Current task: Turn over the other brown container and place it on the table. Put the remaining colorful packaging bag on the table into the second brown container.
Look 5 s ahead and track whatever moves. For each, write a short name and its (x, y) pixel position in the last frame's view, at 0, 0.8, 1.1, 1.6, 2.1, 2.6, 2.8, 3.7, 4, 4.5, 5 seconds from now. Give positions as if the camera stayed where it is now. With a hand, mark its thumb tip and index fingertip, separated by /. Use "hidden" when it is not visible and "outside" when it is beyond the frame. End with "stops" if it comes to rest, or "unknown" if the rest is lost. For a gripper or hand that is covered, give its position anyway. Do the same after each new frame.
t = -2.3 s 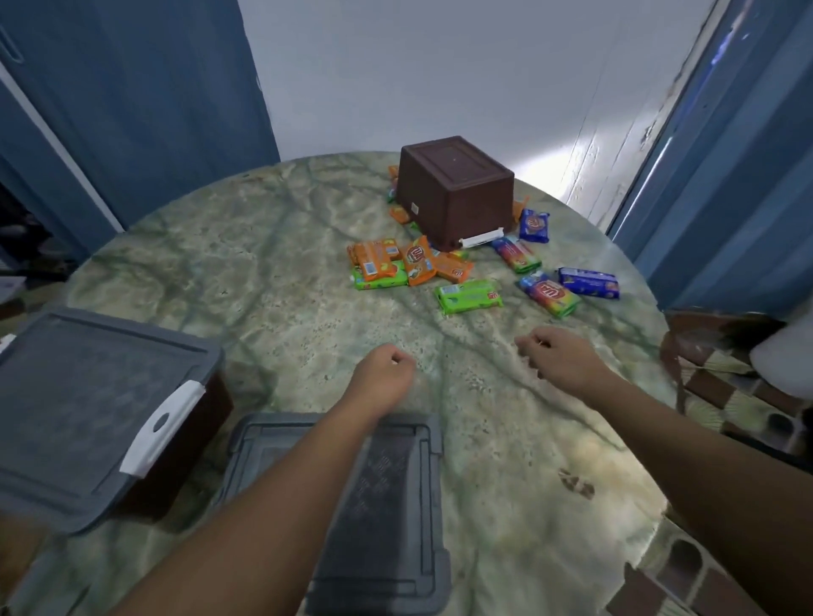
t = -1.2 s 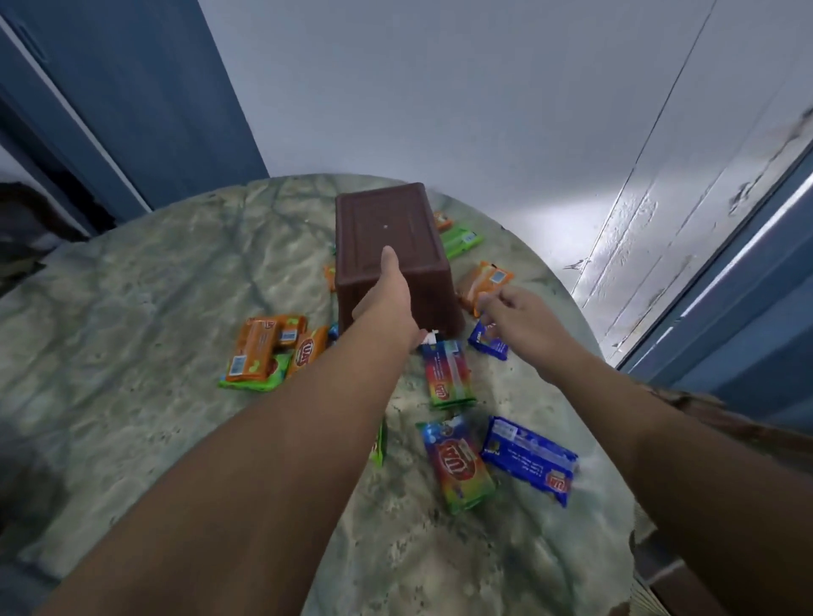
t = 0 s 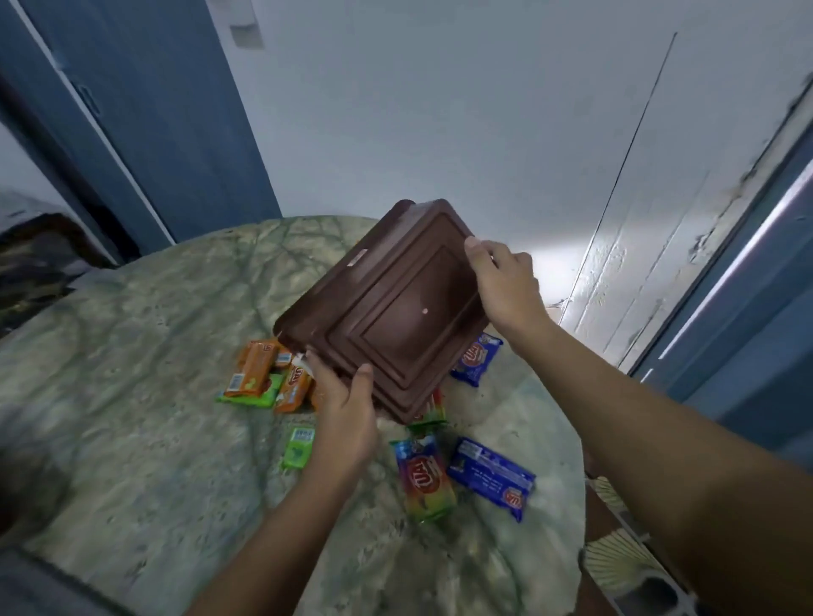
brown plastic container without lid: (387, 309) (274, 543) (281, 589) outside outside outside outside stops
rainbow-colored packet: (423, 476) (423, 476) (423, 476) (423, 476) (423, 476) (423, 476) (423, 476) (428, 477) (416, 456) (314, 414) (260, 589)
blue packet: (492, 478) (492, 478) (492, 478) (492, 478) (492, 478) (492, 478) (489, 476) (478, 468) (470, 458) (370, 421) (320, 582)
left hand: (366, 358)/(306, 329) (68, 539)/(114, 526) (86, 598)/(100, 599) outside/(114, 593) (215, 556)/(220, 525) (271, 538)/(263, 533) (340, 477)/(335, 481) (419, 472)/(451, 445) (414, 496)/(417, 429) (330, 452)/(304, 399) outside/(243, 568)
right hand: (473, 235)/(471, 244) (411, 451)/(379, 463) (412, 496)/(392, 505) (427, 550)/(399, 547) (310, 532)/(331, 492) (356, 521)/(364, 513) (426, 457)/(418, 470) (476, 496)/(486, 446) (452, 490)/(482, 439) (341, 464)/(391, 398) outside/(323, 540)

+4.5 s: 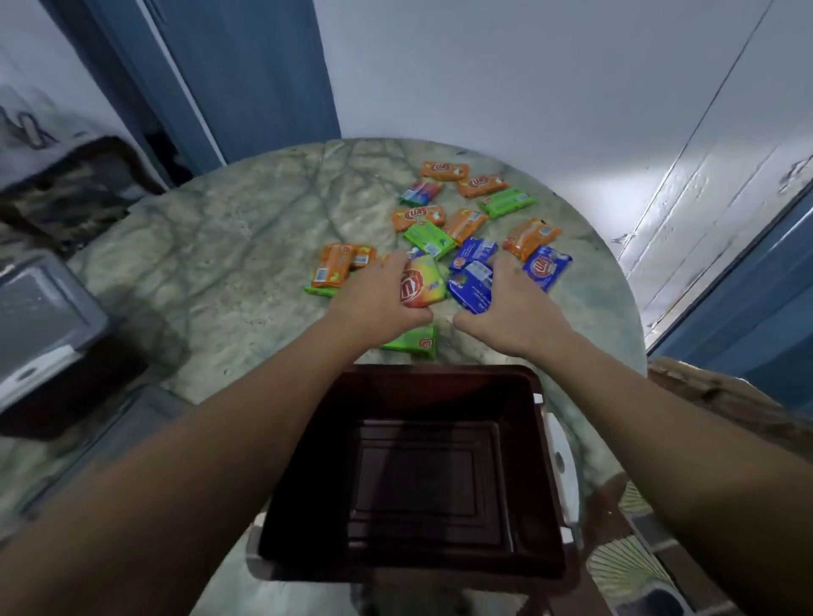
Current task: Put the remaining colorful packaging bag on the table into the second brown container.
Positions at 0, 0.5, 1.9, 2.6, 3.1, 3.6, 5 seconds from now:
rainbow-colored packet: (417, 283) (380, 406) (418, 437) (401, 436) (407, 438) (415, 459) (407, 424)
blue packet: (473, 287) (432, 402) (461, 425) (460, 424) (458, 423) (459, 424) (458, 418)
left hand: (432, 314)/(407, 271) (390, 447)/(366, 389) (432, 445)/(410, 413) (385, 397)/(377, 400) (383, 416)/(373, 412) (392, 458)/(408, 412) (398, 429)/(399, 413)
right hand: (449, 317)/(487, 274) (425, 441)/(432, 374) (461, 441)/(435, 383) (462, 444)/(437, 386) (462, 447)/(440, 392) (463, 446)/(440, 391) (449, 412)/(443, 381)

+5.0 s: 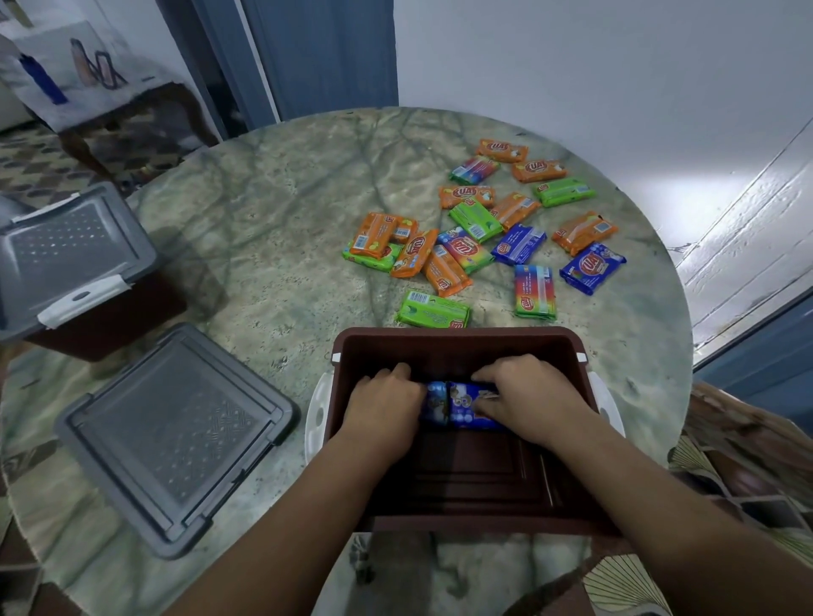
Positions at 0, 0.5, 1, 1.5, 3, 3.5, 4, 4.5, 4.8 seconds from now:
brown plastic container without lid: (461, 429) (461, 429) (461, 429) (461, 429) (467, 402) stops
rainbow-colored packet: (426, 403) (427, 402) (429, 404) (429, 402) (411, 378) stops
blue packet: (479, 405) (499, 441) (488, 408) (477, 403) (478, 370) stops
orange packet: (414, 253) (414, 253) (414, 253) (414, 253) (414, 253) (414, 253) (421, 240) (401, 222) (402, 237)
green packet: (434, 311) (434, 311) (434, 311) (434, 311) (434, 311) (434, 311) (425, 311) (433, 251) (460, 262)
left hand: (416, 406)/(420, 391) (416, 409)/(418, 390) (418, 411)/(418, 388) (417, 407)/(419, 391) (438, 295)/(402, 308) (436, 256)/(416, 241) (422, 263)/(408, 248) (412, 226)/(408, 237) (395, 258)/(379, 260)
right hand: (471, 398)/(468, 366) (475, 399)/(474, 371) (489, 428)/(500, 389) (473, 419)/(486, 385) (474, 281)/(492, 316) (437, 307)/(441, 285) (446, 323)/(437, 293) (432, 284)/(447, 238) (446, 289)/(472, 238)

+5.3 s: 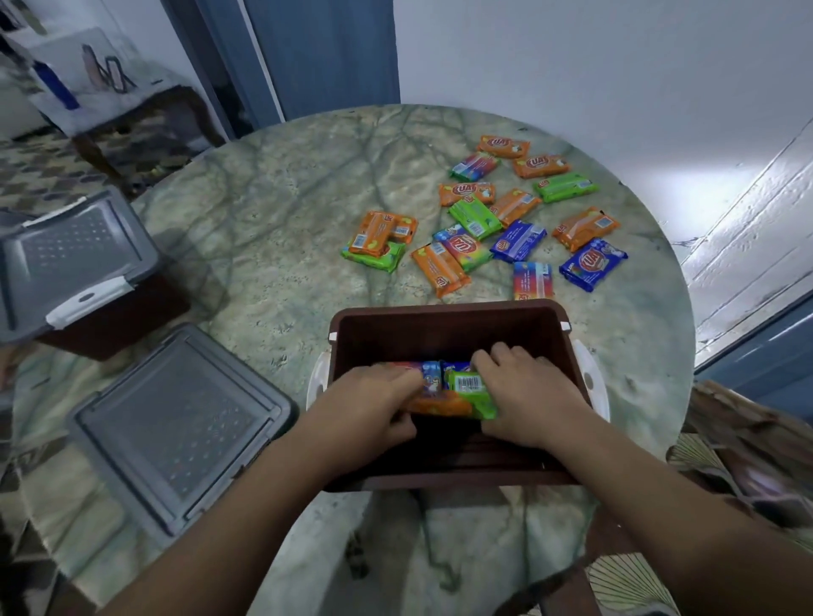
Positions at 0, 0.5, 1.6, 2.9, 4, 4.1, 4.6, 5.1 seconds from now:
orange packet: (432, 403) (420, 429) (423, 423) (431, 423) stops
green packet: (473, 392) (474, 402) (472, 400) (470, 389) (478, 402) (481, 393) (481, 409) (481, 426)
left hand: (408, 419)/(412, 403) (417, 435)/(423, 389) (394, 408)/(396, 376) (438, 445)/(437, 389) (436, 447)/(433, 381) (436, 447)/(432, 384) stops
right hand: (479, 423)/(474, 363) (475, 428)/(471, 359) (474, 432)/(470, 360) (462, 415)/(466, 372) (470, 381)/(478, 351) (477, 371)/(480, 330) (499, 418)/(446, 369) (482, 447)/(469, 381)

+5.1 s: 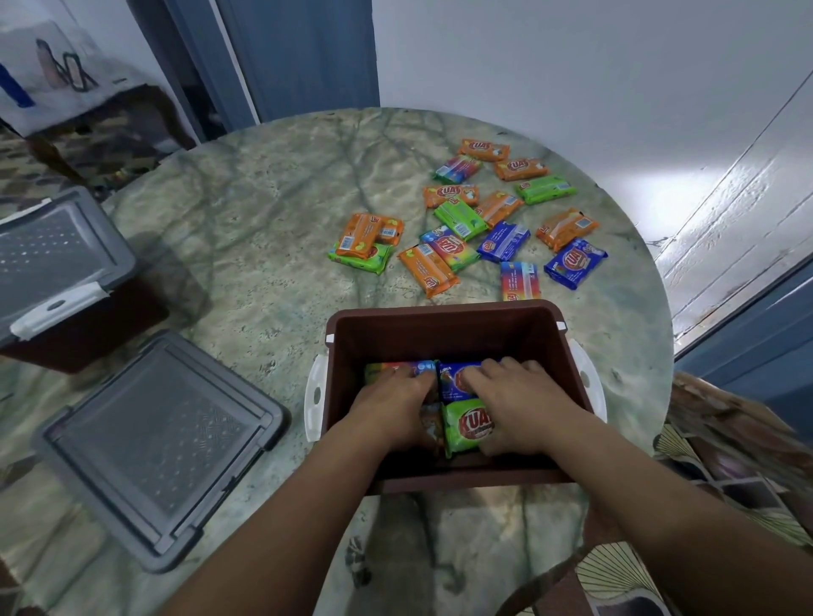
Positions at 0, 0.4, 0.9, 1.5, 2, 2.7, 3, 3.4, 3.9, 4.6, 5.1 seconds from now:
brown plastic container without lid: (452, 398) (452, 398) (458, 402) (438, 355) stops
orange packet: (427, 428) (427, 427) (391, 385) stops
green packet: (476, 424) (477, 423) (466, 379) stops
orange packet: (360, 235) (360, 235) (360, 235) (360, 235) (360, 235) (364, 229) (369, 232) (371, 205) (397, 313) (398, 341) (405, 341)
orange packet: (428, 269) (428, 269) (428, 269) (428, 269) (428, 269) (416, 266) (415, 263) (420, 221) (455, 305) (460, 335) (461, 337)
left hand: (437, 450)/(430, 389) (438, 452)/(431, 392) (408, 340)/(396, 291) (386, 294)/(379, 276) (395, 228)/(373, 253) (378, 246)/(348, 224) (384, 247)/(354, 230) (386, 231)/(352, 208) (401, 342)/(384, 295) (396, 323)/(406, 298) (407, 342)/(410, 320)
right hand: (479, 445)/(464, 380) (475, 444)/(466, 388) (460, 339)/(459, 293) (435, 294)/(440, 273) (419, 225)/(438, 253) (415, 294)/(427, 243) (411, 289)/(429, 245) (410, 251)/(426, 196) (454, 337)/(449, 282) (457, 352)/(444, 299) (458, 353)/(445, 301)

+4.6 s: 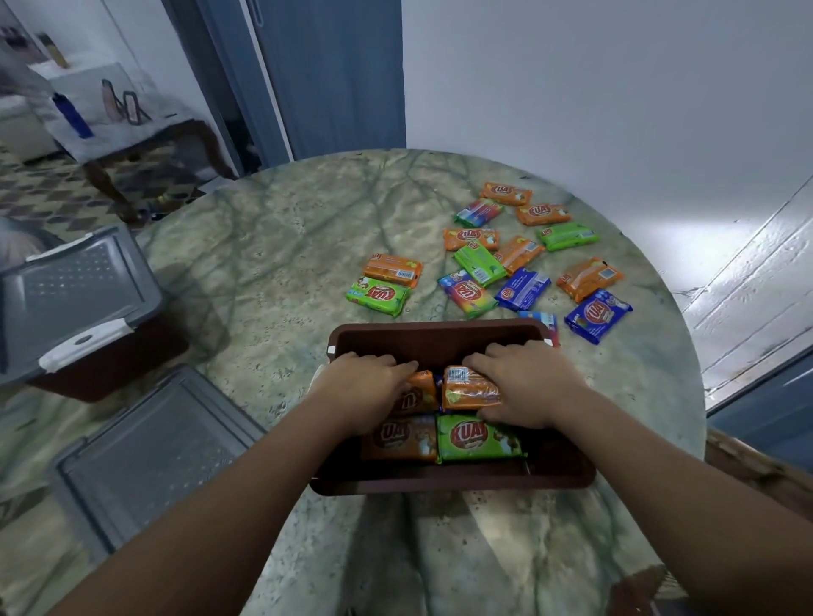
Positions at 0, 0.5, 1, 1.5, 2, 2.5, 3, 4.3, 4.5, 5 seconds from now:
orange packet: (409, 392) (416, 394) (412, 366) (402, 385) (412, 395) stops
left hand: (408, 375)/(420, 349) (418, 396)/(422, 372) (412, 368)/(396, 365) (371, 420)/(390, 357) (407, 415)/(421, 374) (398, 396)/(412, 378) (402, 393)/(407, 393) (404, 405)/(411, 394) stops
right hand: (470, 410)/(459, 352) (471, 411)/(460, 352) (471, 410)/(462, 356) (471, 408)/(464, 354) (472, 409)/(463, 354) (472, 415)/(461, 358) (468, 366)/(460, 365) (462, 376)/(485, 347) (457, 390)/(494, 363) (463, 405)/(477, 365)

